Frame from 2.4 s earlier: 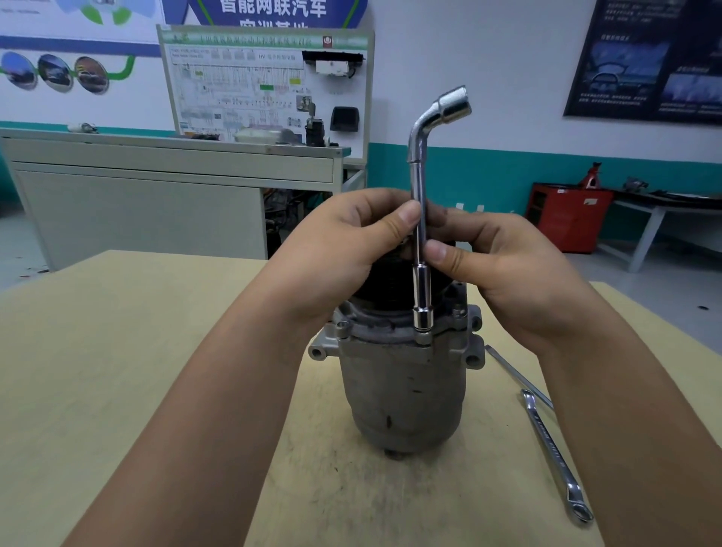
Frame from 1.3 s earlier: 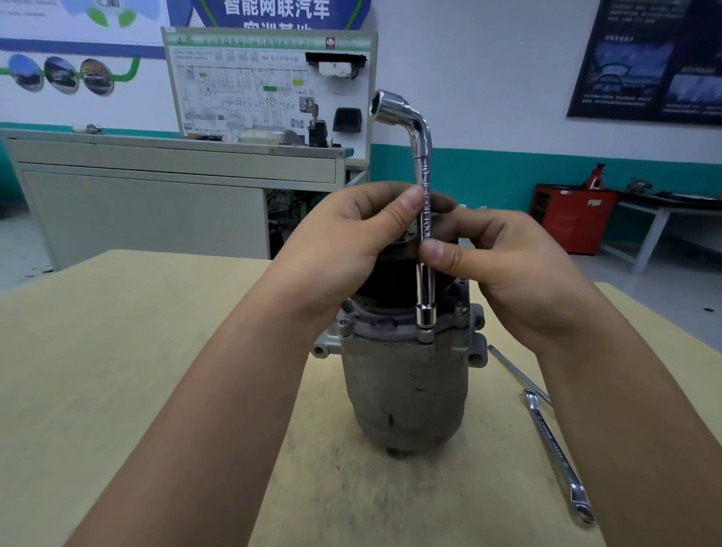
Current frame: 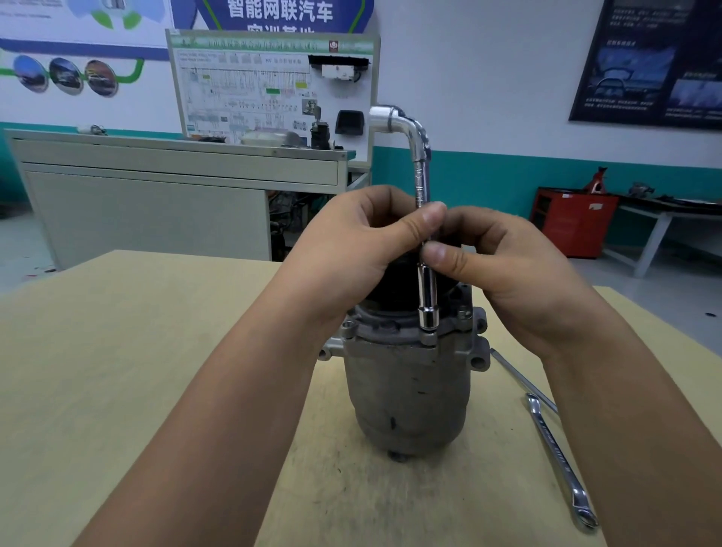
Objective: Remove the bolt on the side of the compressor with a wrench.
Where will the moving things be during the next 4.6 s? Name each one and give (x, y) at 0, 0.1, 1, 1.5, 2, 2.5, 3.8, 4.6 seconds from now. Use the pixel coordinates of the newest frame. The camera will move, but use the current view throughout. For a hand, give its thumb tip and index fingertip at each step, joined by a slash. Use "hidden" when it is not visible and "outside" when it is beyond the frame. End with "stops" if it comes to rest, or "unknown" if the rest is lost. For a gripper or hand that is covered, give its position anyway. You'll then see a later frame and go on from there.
left hand: (446, 214)/(441, 232) (447, 217)/(432, 234) (429, 218)/(449, 224) (449, 224)/(426, 239) (428, 214)/(458, 222) (450, 221)/(435, 245) (459, 220)/(433, 231) (456, 217)/(440, 228)
right hand: (428, 252)/(409, 242) (423, 256)/(412, 247) (430, 250)/(401, 239) (417, 267)/(407, 252) (428, 252)/(403, 224) (417, 265)/(403, 248) (418, 263)/(403, 251) (408, 267)/(404, 251)

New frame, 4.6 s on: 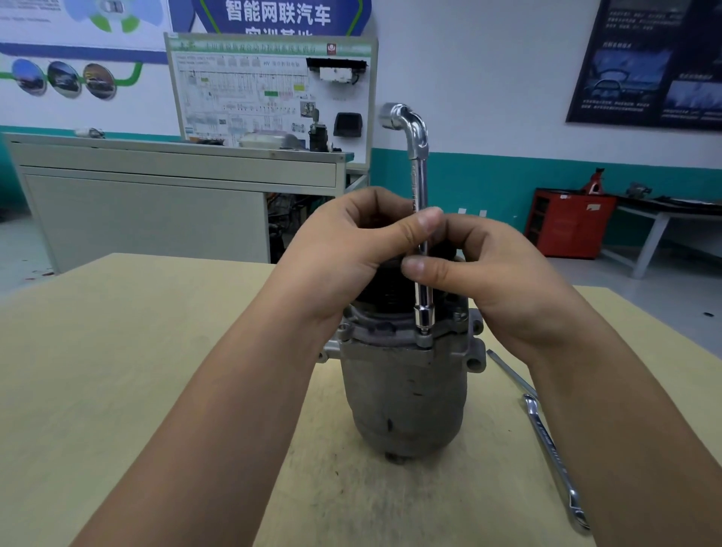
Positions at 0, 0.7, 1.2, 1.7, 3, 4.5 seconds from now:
left hand: (449, 220)/(433, 231) (435, 209)/(452, 213) (428, 203)/(453, 217) (435, 209)/(441, 222) (444, 211)/(453, 217) (437, 220)/(436, 230)
right hand: (403, 270)/(399, 254) (419, 251)/(393, 255) (418, 244)/(396, 247) (406, 254)/(389, 248) (418, 243)/(400, 236) (412, 257)/(396, 245)

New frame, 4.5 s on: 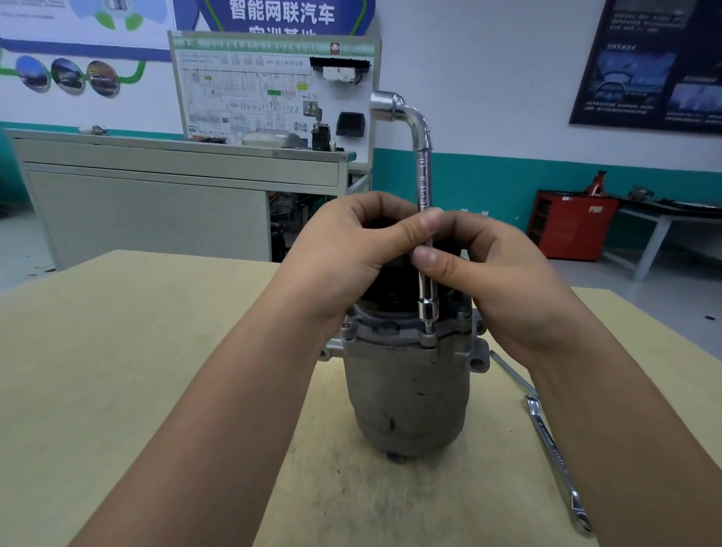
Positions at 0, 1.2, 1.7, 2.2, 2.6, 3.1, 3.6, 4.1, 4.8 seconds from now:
L-shaped chrome socket wrench: (425, 196) (420, 192) (408, 197) (466, 175) (482, 170) (493, 172) (484, 185) (481, 174) (543, 165)
silver flange bolt: (429, 327) (427, 325) (426, 325) (427, 324) (432, 323) (438, 319) (265, 341) (203, 436) (191, 436)
left hand: (443, 219)/(442, 229) (446, 203)/(456, 223) (443, 212)/(449, 233) (445, 207)/(426, 221) (444, 302)/(424, 321) (442, 296)/(435, 315) (273, 322)/(268, 337) (207, 401)/(187, 418) (428, 351)/(360, 277)
right hand: (418, 256)/(402, 244) (418, 246)/(402, 248) (403, 260)/(390, 246) (441, 233)/(414, 231) (451, 223)/(430, 234) (458, 217)/(431, 236) (460, 215)/(436, 240) (457, 214)/(435, 242) (512, 195)/(497, 213)

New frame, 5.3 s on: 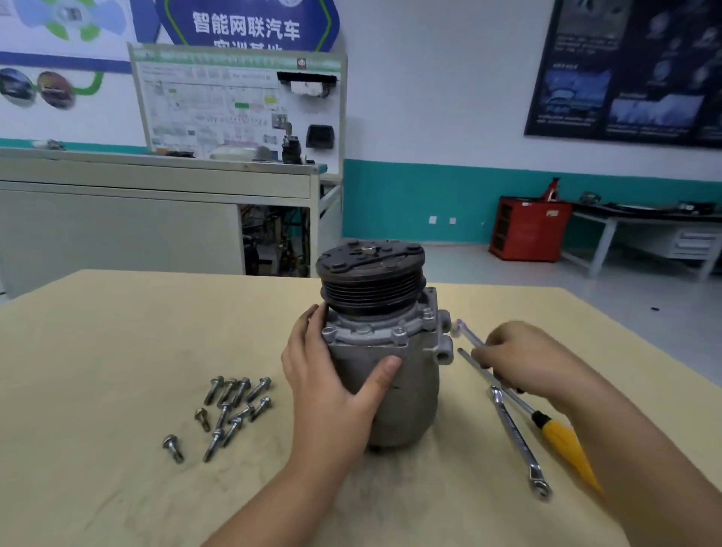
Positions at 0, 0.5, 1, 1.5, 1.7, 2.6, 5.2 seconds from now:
L-shaped chrome socket wrench: (479, 344) (459, 423) stops
double-ended ring wrench: (518, 440) (518, 440) (498, 433) (499, 319) (489, 284) (504, 263) hidden
right hand: (476, 352)/(487, 370) (457, 399)/(483, 421) (497, 444)/(529, 449) (471, 289)/(472, 297) (478, 216)/(477, 264) (606, 187)/(551, 230) unknown

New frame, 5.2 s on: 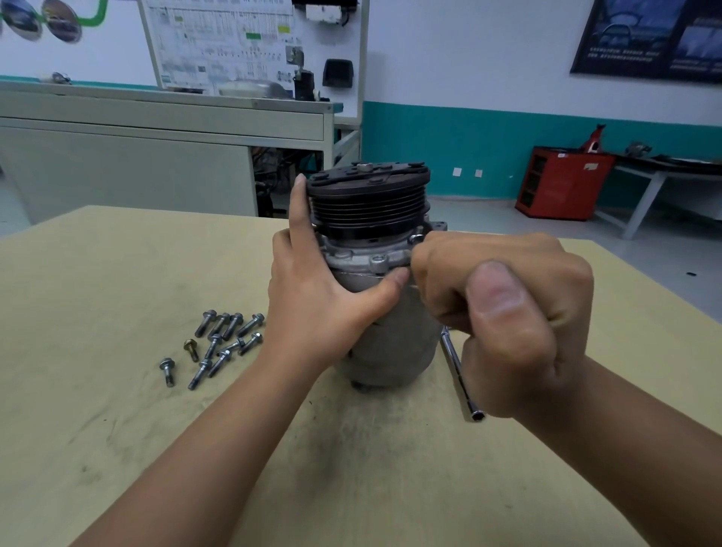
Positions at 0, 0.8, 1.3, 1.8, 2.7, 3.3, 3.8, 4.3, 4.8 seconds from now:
double-ended ring wrench: hidden (430, 239) (445, 244) hidden hidden (480, 218) (505, 175) (413, 204) (505, 210)

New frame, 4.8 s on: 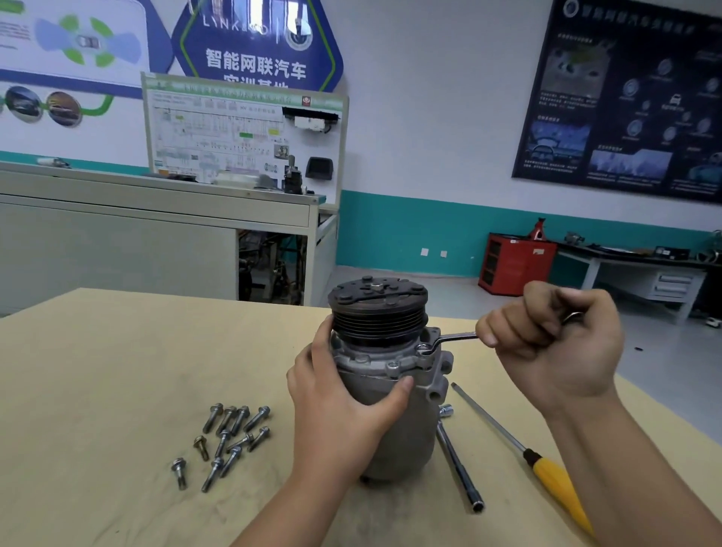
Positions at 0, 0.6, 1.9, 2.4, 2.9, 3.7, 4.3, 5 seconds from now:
double-ended ring wrench: (493, 334) (465, 322) (544, 348) (504, 382) (495, 331) (486, 379) (457, 302) (503, 376)
left hand: (412, 382)/(336, 308) (413, 389)/(340, 314) (426, 398)/(347, 336) (430, 396)/(337, 334) (439, 389)/(336, 332) (435, 389)/(337, 330) (436, 394)/(337, 330) (432, 399)/(339, 330)
right hand: (557, 289)/(560, 326) (450, 300)/(443, 311) (493, 323)/(476, 334) (458, 349)/(450, 350) (488, 316)/(455, 327) (452, 344)/(435, 342) (445, 290)/(433, 316) (452, 332)/(454, 348)

